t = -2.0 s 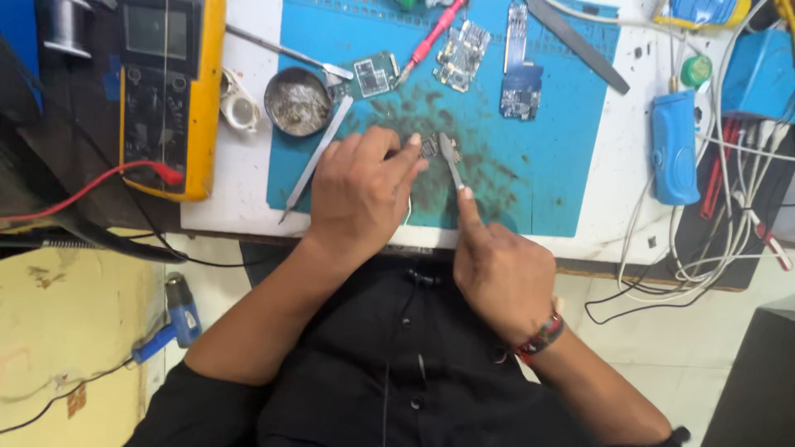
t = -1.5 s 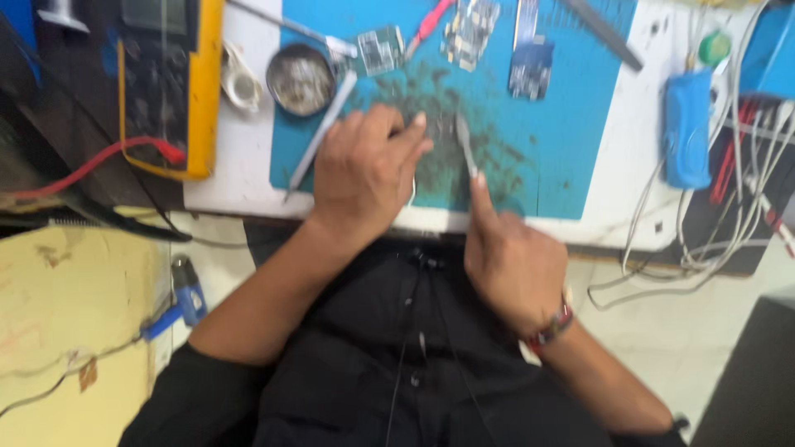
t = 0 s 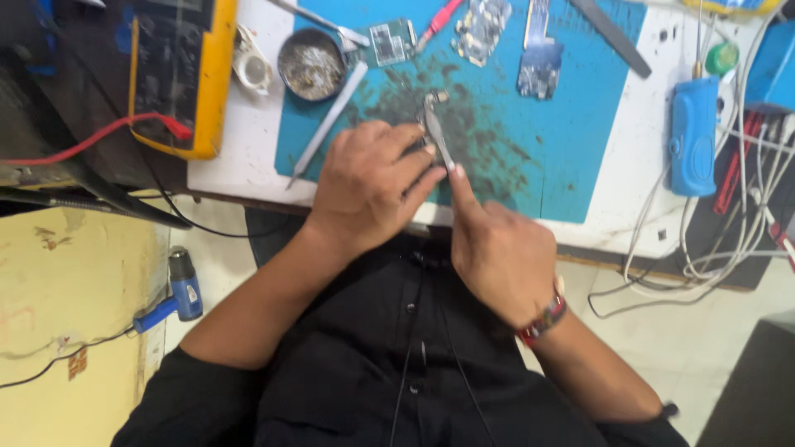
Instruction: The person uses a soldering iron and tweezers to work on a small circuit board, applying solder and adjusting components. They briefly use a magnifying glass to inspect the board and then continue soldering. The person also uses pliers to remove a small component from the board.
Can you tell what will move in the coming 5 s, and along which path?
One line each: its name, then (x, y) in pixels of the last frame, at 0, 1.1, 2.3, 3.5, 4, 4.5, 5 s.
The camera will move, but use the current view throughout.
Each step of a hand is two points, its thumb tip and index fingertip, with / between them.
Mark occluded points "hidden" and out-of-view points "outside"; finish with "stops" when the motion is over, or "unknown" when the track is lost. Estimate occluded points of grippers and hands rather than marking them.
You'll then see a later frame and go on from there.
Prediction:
small narrow black circuit board: (425, 130) (424, 129) (433, 147) (441, 142) (441, 142) (434, 124) (428, 112)
metal scalpel: (448, 161) (450, 163) (523, 94) stops
silver tweezers: (328, 122) (328, 122) (316, 133) (482, 202) (561, 184) (525, 149) (500, 153)
left hand: (435, 175)/(429, 151) (430, 169)/(429, 150) (312, 154)/(297, 142) (426, 227)/(425, 218) (422, 162)/(403, 134) (422, 140)/(415, 97) (416, 129)/(414, 88)
right hand: (459, 213)/(453, 166) (459, 212)/(450, 161) (453, 172)/(460, 147) (498, 202)/(470, 196) (529, 174)/(539, 171) (481, 150)/(491, 121) (457, 132)/(466, 119)

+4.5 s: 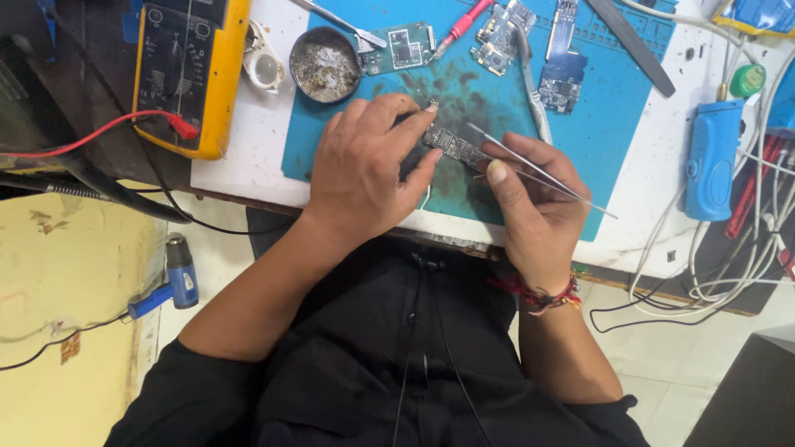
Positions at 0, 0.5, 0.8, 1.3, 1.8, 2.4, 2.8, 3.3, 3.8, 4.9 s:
silver tweezers: (540, 171) (513, 171) stops
left hand: (435, 157)/(432, 114) (430, 145)/(430, 104) stops
right hand: (496, 172)/(509, 142) (472, 150)/(482, 137) stops

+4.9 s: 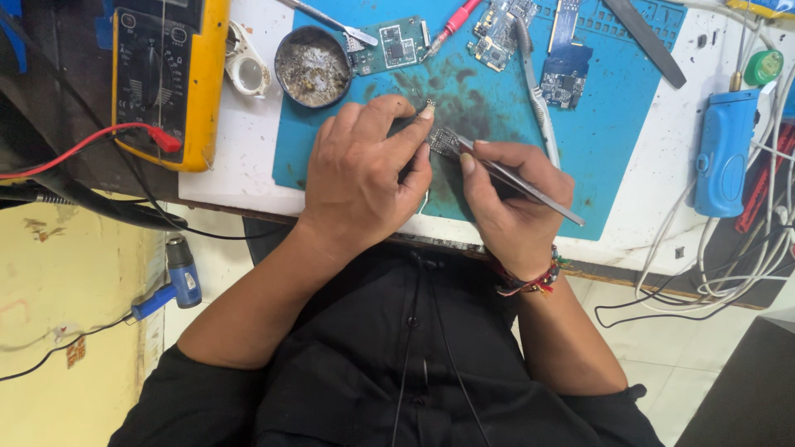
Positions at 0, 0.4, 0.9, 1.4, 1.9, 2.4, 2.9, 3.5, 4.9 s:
silver tweezers: (513, 179) (512, 182) (512, 181) (530, 177) (522, 198) (539, 191) (509, 222) (485, 207) (520, 209)
round metal flux tin: (313, 68) (313, 68) (313, 68) (313, 68) (313, 68) (313, 68) (405, 135) (411, 137) (343, 80)
left hand: (424, 152)/(430, 113) (424, 151)/(431, 111) (423, 151)/(429, 111) (425, 151)/(434, 114) (439, 188)/(442, 173) (351, 126)/(277, 74) (427, 180)/(391, 113) (423, 181)/(400, 113) (376, 132)/(321, 68)
right hand: (471, 156)/(480, 145) (468, 160)/(474, 149) (467, 159)/(476, 148) (487, 151)/(499, 139) (477, 190)/(495, 175) (501, 177)/(521, 153) (470, 199)/(483, 178) (444, 193)/(453, 175) (491, 197)/(508, 176)

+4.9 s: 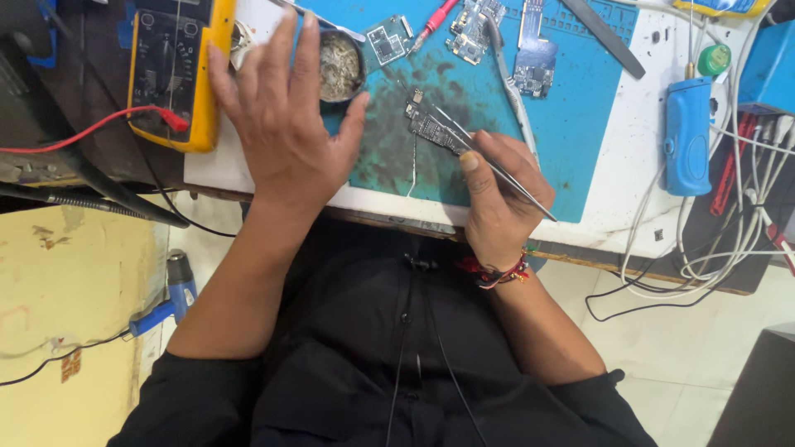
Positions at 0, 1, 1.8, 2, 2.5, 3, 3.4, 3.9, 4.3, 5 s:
silver tweezers: (496, 168) (327, 120) (356, 109) (362, 106) (367, 104) (361, 102) stops
green soldering iron: hidden hidden hidden (609, 198) (487, 186) (492, 181) (486, 182) stops
left hand: (362, 99)/(310, 34) (386, 119)/(377, 110) (399, 114)/(391, 111) (403, 109)/(394, 106) (404, 105)/(395, 100) (400, 104)/(393, 98) stops
right hand: (468, 157)/(483, 137) (783, 151)/(782, 141) unknown

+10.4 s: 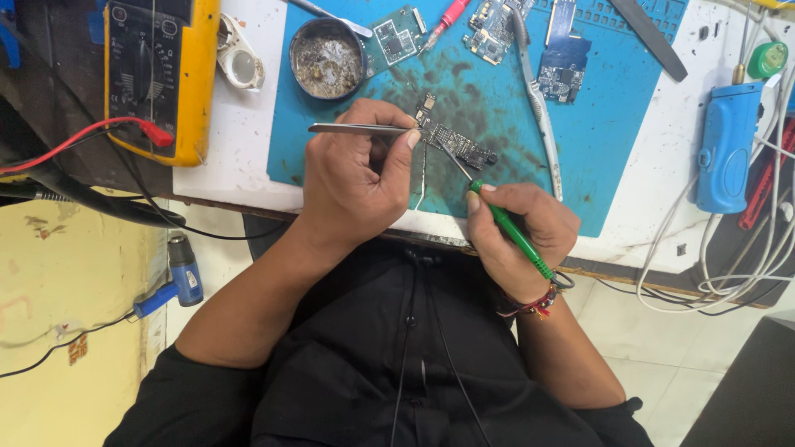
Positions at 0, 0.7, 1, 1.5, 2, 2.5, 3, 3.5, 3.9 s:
silver tweezers: (365, 129) (366, 129) (365, 129) (366, 132) (366, 135) (387, 141) stops
green soldering iron: (498, 215) (498, 216) (498, 216) (514, 202) (500, 188) (504, 215) stops
left hand: (413, 129)/(403, 129) (413, 129)/(404, 128) (413, 129)/(404, 128) (413, 133)/(404, 130) (414, 135)/(406, 129) (425, 135)/(415, 126) stops
right hand: (476, 195)/(489, 193) (476, 195)/(490, 194) (476, 196)/(489, 194) (478, 186)/(496, 159) (462, 180)/(488, 145) (488, 193)/(502, 184) (482, 192)/(500, 190) stops

